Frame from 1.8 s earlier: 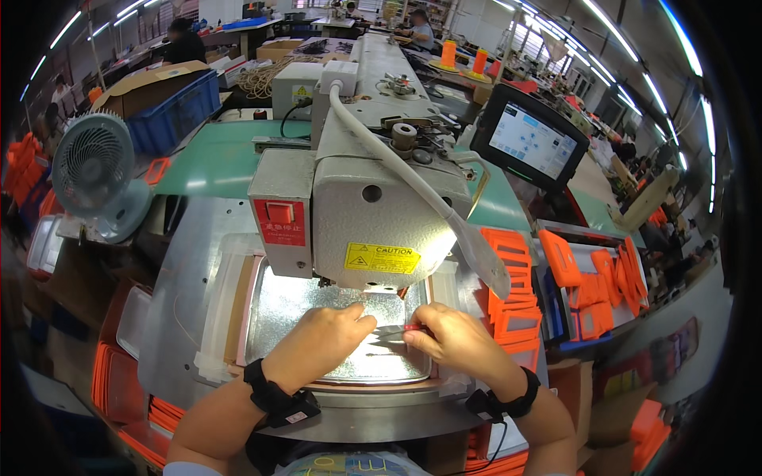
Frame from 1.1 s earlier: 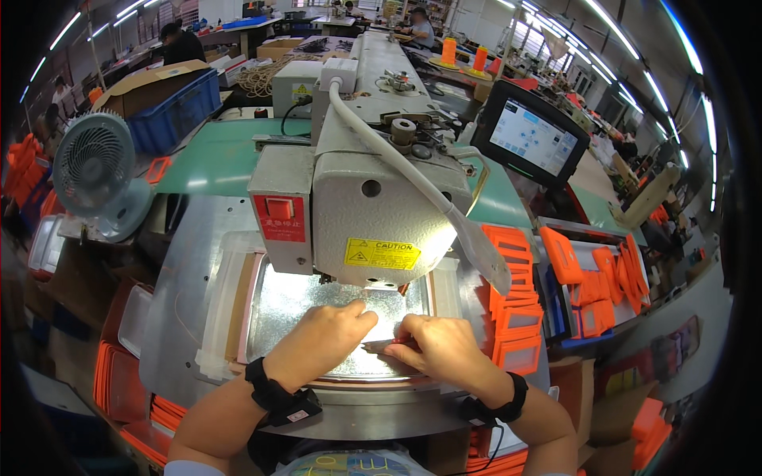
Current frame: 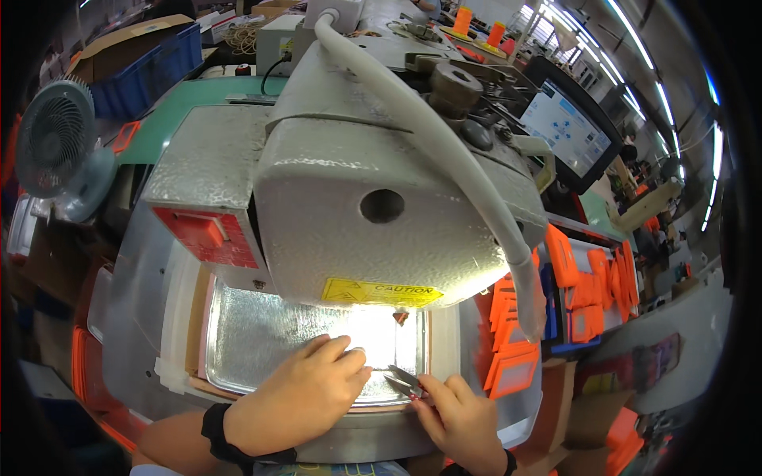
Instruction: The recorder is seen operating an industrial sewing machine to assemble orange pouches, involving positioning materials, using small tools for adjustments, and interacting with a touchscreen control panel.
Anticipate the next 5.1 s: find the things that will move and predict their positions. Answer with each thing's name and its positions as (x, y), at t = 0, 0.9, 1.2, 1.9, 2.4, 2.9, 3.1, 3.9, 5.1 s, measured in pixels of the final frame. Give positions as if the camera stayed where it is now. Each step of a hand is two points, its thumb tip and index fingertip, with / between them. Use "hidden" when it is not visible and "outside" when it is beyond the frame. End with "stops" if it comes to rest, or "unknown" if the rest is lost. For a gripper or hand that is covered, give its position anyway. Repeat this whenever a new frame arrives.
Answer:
right hand: (417, 404)/(423, 381) (419, 404)/(421, 379) (417, 405)/(420, 378) (410, 407)/(415, 383) (406, 407)/(411, 386) (403, 404)/(407, 390) (407, 400)/(408, 384) (411, 404)/(418, 381) (399, 405)/(412, 384)

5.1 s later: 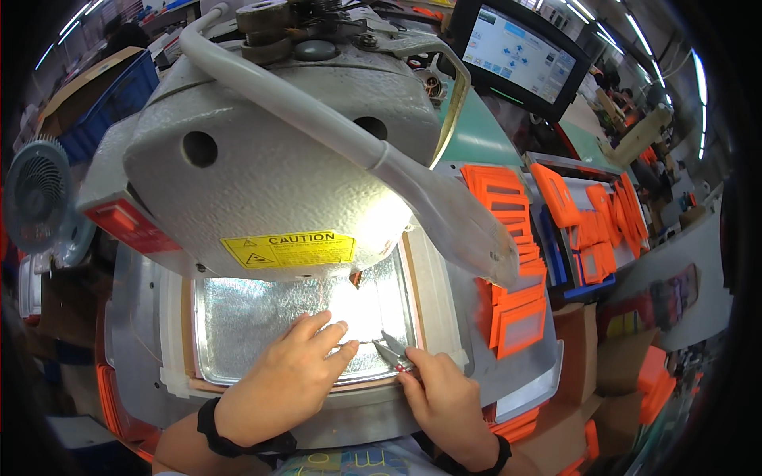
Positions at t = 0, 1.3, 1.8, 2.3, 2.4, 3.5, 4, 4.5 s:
red-handled thread snips: (399, 359) (398, 360) (400, 362) (442, 334) (453, 328) (328, 18) (493, 15) (385, 245)
left hand: (329, 371)/(354, 347) (330, 371)/(355, 347) (331, 371)/(355, 346) (331, 370)/(355, 346) (332, 372)/(354, 346) (353, 372)/(358, 340) stops
right hand: (401, 378)/(410, 355) (407, 374)/(406, 355) (409, 374)/(409, 356) (445, 351)/(444, 329) (456, 345)/(459, 318) (360, 27)/(329, 12) (503, 50)/(485, 31) (348, 250)/(352, 244)

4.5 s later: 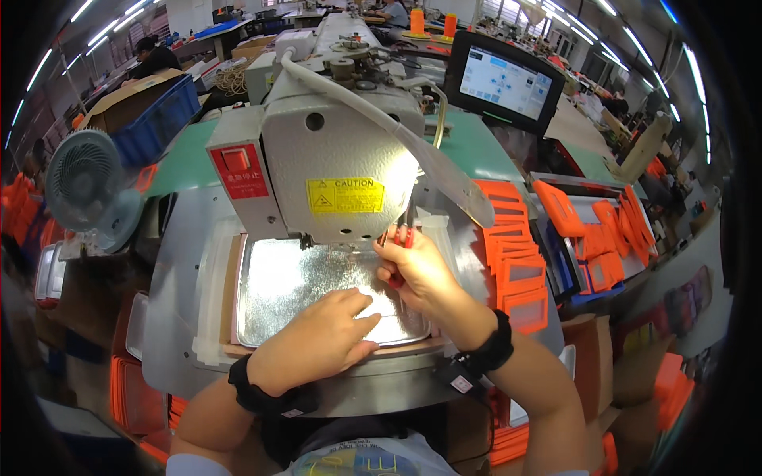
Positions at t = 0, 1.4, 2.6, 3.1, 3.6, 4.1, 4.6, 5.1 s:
red-handled thread snips: (402, 237) (459, 278) (387, 279) (351, 298) (294, 327) (293, 319) (320, 323) (427, 326)
orange first-aid pouch shell with white cross and silver lining: (331, 293) (331, 293) (278, 285) (205, 316) (141, 266) (161, 251) (123, 265) (161, 362)
left hand: (370, 348)/(379, 321) (257, 309)/(245, 271) (200, 304)/(176, 228) (126, 351)/(119, 284) (109, 348)/(122, 317) (158, 349)/(159, 324) (127, 358)/(130, 336) (111, 401)/(118, 373)
right hand: (373, 240)/(376, 236) (436, 295)/(430, 289) (379, 298)/(379, 279) (336, 319)/(313, 292) (261, 341)/(257, 345) (276, 323)/(271, 343) (310, 332)/(315, 319) (412, 339)/(414, 313)

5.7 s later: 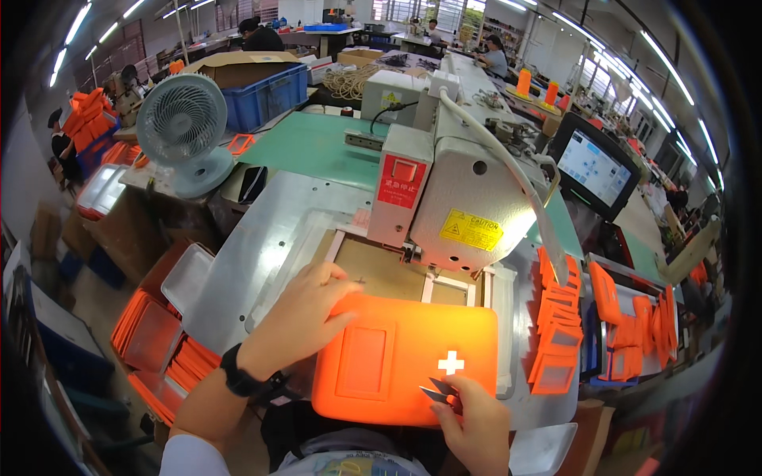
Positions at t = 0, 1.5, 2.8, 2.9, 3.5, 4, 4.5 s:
red-handled thread snips: (449, 397) hidden hidden hidden (405, 407) stops
left hand: (356, 318)/(362, 293) (421, 412)/(387, 386) (429, 404)/(389, 388) (430, 404)/(389, 388) (394, 393)/(384, 388) (405, 394)/(392, 382) (406, 394)/(391, 384)
right hand: (440, 405)/(448, 386) (415, 414)/(424, 410) (411, 414)/(413, 400) (411, 415)/(412, 400) (410, 419)/(422, 407) stops

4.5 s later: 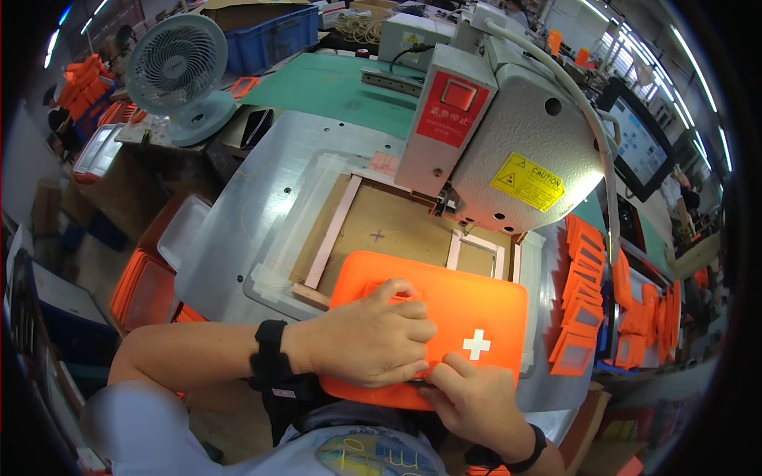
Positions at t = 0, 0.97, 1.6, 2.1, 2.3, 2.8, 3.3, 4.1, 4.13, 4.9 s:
red-handled thread snips: (420, 382) hidden (404, 386) (406, 384) (405, 382) (392, 384) (442, 401) (461, 440) (468, 438) (428, 381)
orange first-aid pouch shell with white cross and silver lining: (425, 332) (425, 332) (423, 330) (423, 331) (424, 331) (423, 332) (425, 331) (402, 353) (389, 346) (351, 284)
left hand: (423, 371)/(406, 358) (420, 370)/(399, 357) (428, 367)/(403, 354) (417, 354)/(403, 348) (417, 361)/(405, 350) (427, 366)/(396, 349) (417, 332)/(430, 313) (366, 331)/(344, 307) (342, 327)/(326, 305) (321, 340)/(310, 290)
right hand: (423, 396)/(435, 385) (414, 395)/(425, 380) (404, 394)/(413, 379) (402, 392)/(418, 383) (401, 394)/(418, 383) (390, 396)/(404, 383) (406, 402)/(423, 378) (438, 413)/(443, 405) (443, 410)/(448, 403) (431, 374)/(414, 346)

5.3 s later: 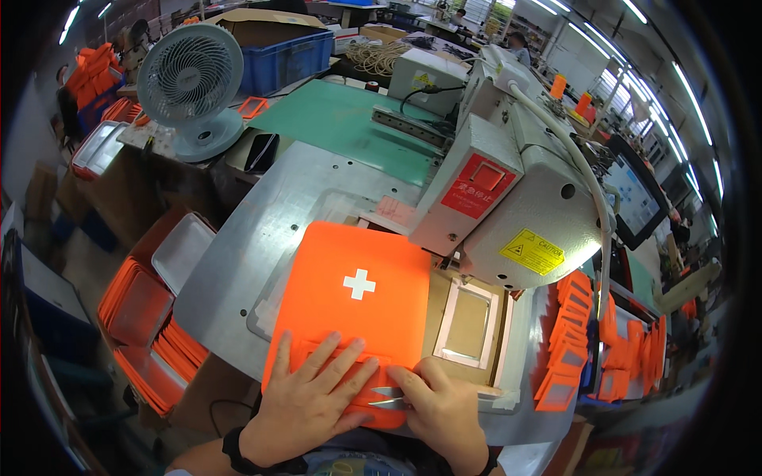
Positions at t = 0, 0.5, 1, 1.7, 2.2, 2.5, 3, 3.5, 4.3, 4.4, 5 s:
red-handled thread snips: (398, 399) (411, 401) (422, 370) (417, 394) (413, 411) (406, 417) (410, 420) (408, 384) (417, 426) (417, 417) (421, 410)
right hand: (412, 402)/(392, 376) (417, 403)/(400, 380) (400, 372)/(409, 363) (435, 380)/(436, 372) (419, 409)/(396, 382) (415, 416)/(395, 387) (422, 415)/(397, 390) (402, 392)/(403, 376) (424, 421)/(393, 397) (422, 419)/(393, 393) (410, 410)/(403, 391)

